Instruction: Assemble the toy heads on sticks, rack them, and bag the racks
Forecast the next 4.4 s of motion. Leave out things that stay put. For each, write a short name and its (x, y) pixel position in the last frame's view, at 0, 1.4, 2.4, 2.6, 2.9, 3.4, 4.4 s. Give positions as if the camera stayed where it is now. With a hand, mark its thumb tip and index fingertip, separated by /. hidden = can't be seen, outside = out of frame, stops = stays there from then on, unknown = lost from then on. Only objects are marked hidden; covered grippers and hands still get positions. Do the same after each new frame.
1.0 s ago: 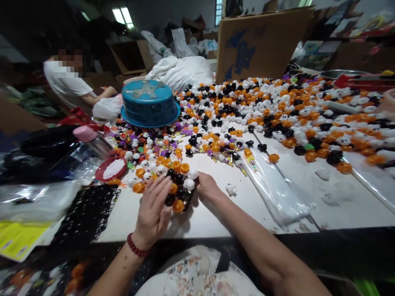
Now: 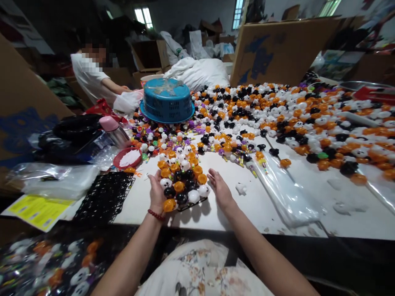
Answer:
clear plastic bag: (284, 191) (284, 191) (356, 173) (330, 194) (325, 220) (324, 249) (270, 248)
right hand: (215, 175)/(208, 171) (281, 185)/(288, 184) (359, 174)/(343, 168) (334, 218)/(312, 208) (378, 217)/(338, 202) (344, 229)/(316, 217) (275, 246)/(280, 236)

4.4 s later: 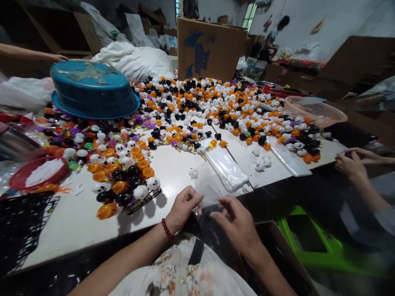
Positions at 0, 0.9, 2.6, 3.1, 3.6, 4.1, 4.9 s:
clear plastic bag: (211, 215) (211, 202) hidden (222, 189) (216, 193) (155, 175) (100, 119)
left hand: (203, 195)/(197, 201) (210, 202)/(205, 211) unknown
right hand: (214, 212)/(218, 203) (215, 185)/(217, 188) unknown

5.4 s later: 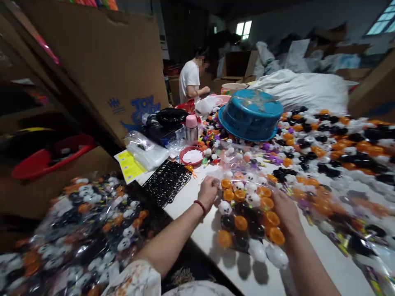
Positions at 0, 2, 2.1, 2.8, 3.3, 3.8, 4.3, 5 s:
black rack filled with toy heads: (248, 218) (253, 236) stops
clear plastic bag: (246, 169) (254, 167) (256, 166) (255, 183) (255, 180) (254, 180) (252, 178) (255, 172)
white toy head on a stick: (277, 256) outside outside outside stops
left hand: (219, 184)/(220, 183) (233, 191)/(229, 189) (235, 195)/(231, 191) (229, 204)/(223, 194) (228, 186)/(222, 196) (223, 190)/(228, 182) (232, 179)/(230, 179) (234, 176)/(233, 176)
right hand: (270, 188)/(265, 187) (270, 204)/(270, 204) (269, 207)/(267, 207) (292, 223)/(286, 226) (291, 218)/(289, 229) (287, 207)/(289, 204) (272, 194)/(279, 206) (268, 194)/(269, 197)

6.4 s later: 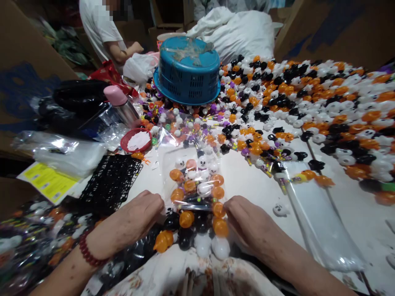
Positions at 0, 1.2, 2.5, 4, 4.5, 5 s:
black rack filled with toy heads: (196, 206) (198, 202) (199, 193) (183, 218) stops
clear plastic bag: (191, 169) (197, 171) (199, 174) hidden hidden hidden
small white paper label: hidden hidden hidden hidden (136, 142) (125, 143)
white toy head on a stick: (220, 247) (221, 240) (221, 234) hidden hidden hidden
left hand: (156, 210)/(154, 221) (182, 197)/(181, 196) (164, 204)/(166, 206) (134, 145)/(132, 142) (136, 145)/(133, 142) (124, 141)/(123, 146)
right hand: (231, 217)/(227, 222) (217, 203)/(216, 198) (231, 214)/(228, 215) unknown

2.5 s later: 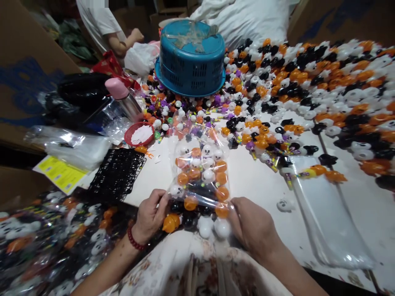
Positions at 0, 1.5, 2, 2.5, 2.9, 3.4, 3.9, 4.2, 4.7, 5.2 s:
black rack filled with toy heads: (200, 187) (183, 212) (183, 212) (183, 212) (183, 212) (199, 196) (194, 185) (191, 188) (186, 186) (186, 193)
clear plastic bag: (201, 169) hidden hidden hidden (195, 198) (199, 195) (194, 183) (190, 185) (186, 184) (186, 189)
small white paper label: hidden hidden (140, 136) (127, 138) (204, 262) (197, 203) hidden hidden hidden (180, 201)
left hand: (166, 197)/(168, 199) (137, 139)/(135, 137) (140, 139)/(137, 136) (126, 135)/(127, 140) (189, 242)/(188, 247) (189, 190)/(186, 190) (165, 194)/(169, 193) (161, 200)/(163, 197) (161, 201)/(165, 202) (167, 204)/(170, 204)

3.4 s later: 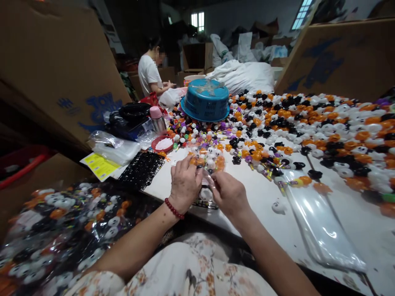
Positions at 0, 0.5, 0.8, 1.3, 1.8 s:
black rack filled with toy heads: (207, 173) (203, 169) (200, 172) (198, 167) (198, 169)
clear plastic bag: (207, 171) (203, 167) (200, 169) stops
small white paper label: (204, 181) hidden hidden hidden (193, 175)
left hand: (200, 170)/(197, 171) (183, 172)/(185, 173) (179, 178)/(181, 176) (180, 176)/(182, 179) (185, 176)/(186, 179)
right hand: (211, 179)/(210, 185) (200, 187)/(197, 181) (210, 184)/(205, 181) (196, 199)/(191, 194) (201, 182)/(197, 177)

